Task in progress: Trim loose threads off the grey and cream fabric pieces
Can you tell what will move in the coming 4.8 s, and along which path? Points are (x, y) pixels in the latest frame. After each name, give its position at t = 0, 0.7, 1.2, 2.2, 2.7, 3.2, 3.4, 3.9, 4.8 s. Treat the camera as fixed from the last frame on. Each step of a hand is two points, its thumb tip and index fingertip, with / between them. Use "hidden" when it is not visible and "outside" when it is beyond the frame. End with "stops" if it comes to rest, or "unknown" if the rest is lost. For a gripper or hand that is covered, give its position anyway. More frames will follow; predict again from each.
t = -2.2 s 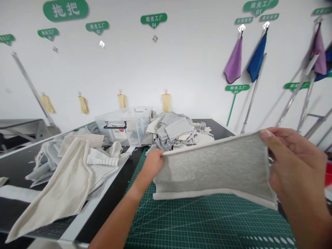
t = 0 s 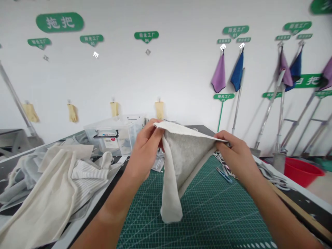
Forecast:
grey fabric piece with cream edging: (182, 158) (186, 194) (186, 196) (176, 202) (185, 207) (163, 171) (162, 164) (180, 178) (172, 177)
left hand: (165, 124)/(169, 132) (180, 146)/(181, 135) (181, 146)/(184, 149) (189, 149)/(188, 148) (183, 143)/(185, 146) (140, 121)/(141, 123) (131, 123)/(131, 124) (123, 135)/(123, 136) unknown
right hand: (217, 142)/(214, 142) (194, 143)/(184, 140) (192, 144)/(186, 146) (195, 148)/(184, 142) (192, 162)/(192, 167) (206, 169)/(201, 170) (213, 164)/(208, 162) (226, 148)/(218, 154) (217, 149)/(210, 153)

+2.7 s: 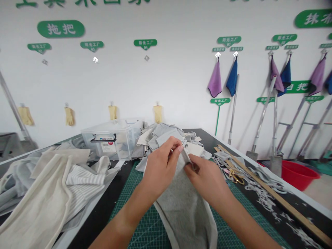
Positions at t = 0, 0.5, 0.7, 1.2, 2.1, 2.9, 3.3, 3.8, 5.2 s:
grey fabric piece with cream edging: (183, 211) (161, 175) (160, 168) (177, 182) (169, 181) (189, 206) (188, 203) (183, 209) (182, 213)
small blue thread snips: (223, 179) (223, 179) (223, 179) (223, 179) (223, 179) hidden hidden hidden (210, 178)
left hand: (180, 147)/(182, 150) (139, 126)/(139, 127) (129, 127)/(129, 129) (121, 139)/(121, 140) unknown
right hand: (189, 165)/(189, 170) (204, 173)/(199, 174) (210, 167)/(205, 165) (222, 151)/(214, 157) (213, 152)/(207, 156) (190, 163)/(186, 172) (191, 164)/(194, 177) (195, 165)/(191, 173) (211, 178)/(212, 180)

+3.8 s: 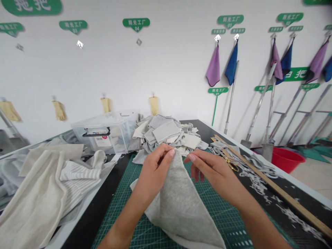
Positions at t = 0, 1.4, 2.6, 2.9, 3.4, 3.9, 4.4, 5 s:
grey fabric piece with cream edging: (179, 204) (179, 204) (175, 210) stops
small blue thread snips: hidden (207, 168) (187, 171) (181, 172) (181, 172) (180, 172) (180, 172) (178, 170)
left hand: (174, 151)/(176, 156) (174, 155)/(175, 159) (175, 167)/(175, 172) stops
right hand: (193, 157)/(188, 165) (208, 168)/(208, 170) unknown

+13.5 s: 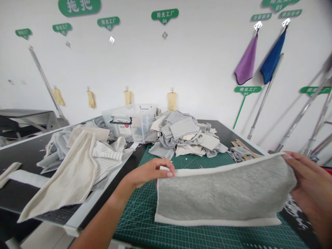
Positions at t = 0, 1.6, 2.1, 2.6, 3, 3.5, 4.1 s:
grey fabric piece with cream edging: (223, 194) (227, 183) (230, 187) (231, 188) (231, 187) (231, 187) (223, 182)
left hand: (173, 175)/(174, 175) (168, 151)/(170, 156) (169, 152)/(163, 163) (170, 153)/(173, 153) (170, 152)/(169, 160) (174, 160)/(176, 162) (168, 142)/(166, 156)
right hand: (280, 159)/(283, 154) (291, 165)/(296, 158) (294, 164)/(297, 161) (294, 165)/(297, 159) (296, 165)/(298, 160) (291, 163)/(294, 158) (290, 161)/(292, 158)

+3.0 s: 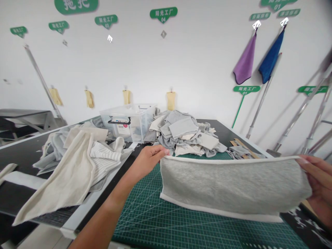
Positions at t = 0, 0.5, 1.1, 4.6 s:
grey fabric piece with cream edging: (231, 186) (231, 187) (222, 182) (212, 148)
left hand: (169, 151)/(167, 160) (173, 160)/(175, 162) (166, 141)/(164, 156) (155, 118)/(149, 116)
right hand: (296, 164)/(298, 159) (290, 162)/(294, 156) (289, 160)/(291, 156) (284, 131)/(281, 130)

